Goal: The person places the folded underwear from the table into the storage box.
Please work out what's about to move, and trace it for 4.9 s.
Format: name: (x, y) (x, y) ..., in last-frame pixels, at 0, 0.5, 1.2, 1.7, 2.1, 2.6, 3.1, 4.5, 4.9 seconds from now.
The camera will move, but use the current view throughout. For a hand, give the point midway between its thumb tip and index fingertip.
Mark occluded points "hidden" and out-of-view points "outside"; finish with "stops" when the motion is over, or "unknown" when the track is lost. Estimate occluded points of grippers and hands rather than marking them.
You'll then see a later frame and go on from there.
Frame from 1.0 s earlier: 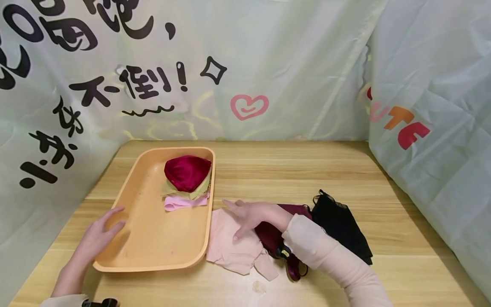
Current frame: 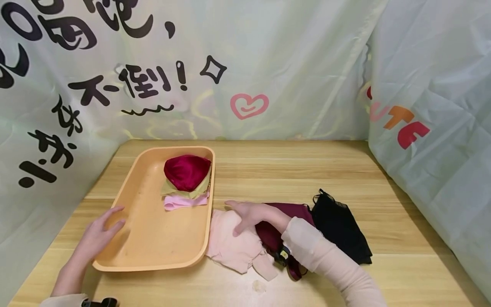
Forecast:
pale pink folded bra: (236, 240) (235, 235) (234, 210) (229, 191) (217, 180) (205, 173) (183, 190) (178, 232) (176, 234)
right hand: (232, 219) (231, 214) (234, 183) (232, 169) (232, 158) (222, 154) (191, 176) (179, 223) (183, 223)

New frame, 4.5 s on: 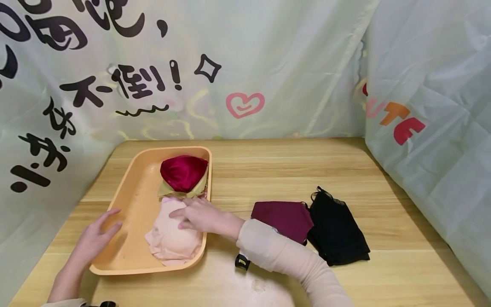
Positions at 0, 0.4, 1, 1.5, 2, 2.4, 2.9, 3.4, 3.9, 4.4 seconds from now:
right hand: (176, 224) (180, 225) (188, 213) (204, 205) (224, 204) (243, 196) (259, 196) (269, 198) (278, 202) (284, 211)

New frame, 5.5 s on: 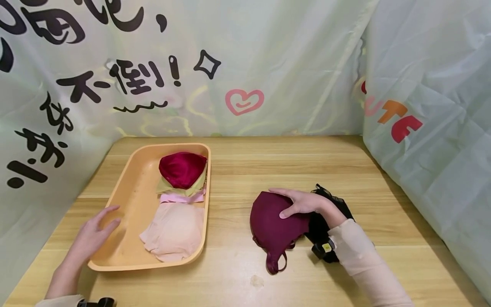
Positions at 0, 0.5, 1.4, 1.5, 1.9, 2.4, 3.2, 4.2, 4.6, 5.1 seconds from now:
burgundy folded bra: (277, 222) (275, 207) (272, 187) (271, 186) (269, 177) (265, 173) (233, 174) (182, 197) (167, 215) (171, 220)
right hand: (278, 203) (278, 190) (284, 177) (284, 175) (286, 167) (286, 160) (253, 160) (192, 183) (173, 201) (175, 211)

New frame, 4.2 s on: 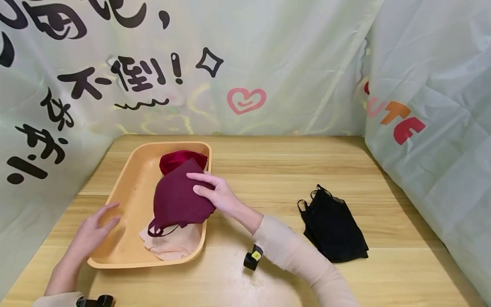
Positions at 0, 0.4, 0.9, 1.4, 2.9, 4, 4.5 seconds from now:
burgundy folded bra: (183, 196) (167, 213) (171, 218) stops
right hand: (193, 182) (174, 199) (176, 210) (180, 212) (216, 208) (261, 200) (281, 200)

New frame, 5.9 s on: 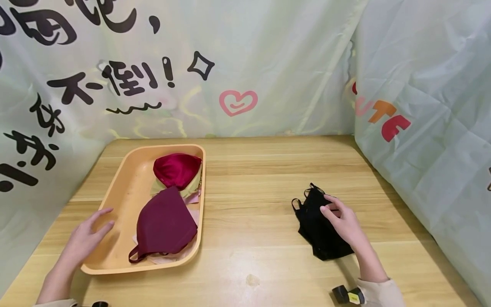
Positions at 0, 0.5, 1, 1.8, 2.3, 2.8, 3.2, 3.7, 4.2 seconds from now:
black folded bra: (325, 224) (325, 224) (324, 224) (308, 216) (288, 196) (266, 185) (238, 186) (200, 194) (184, 199)
right hand: (328, 203) (341, 211) (339, 215) (318, 198) (303, 179) (284, 171) (258, 171) (220, 175) (201, 181)

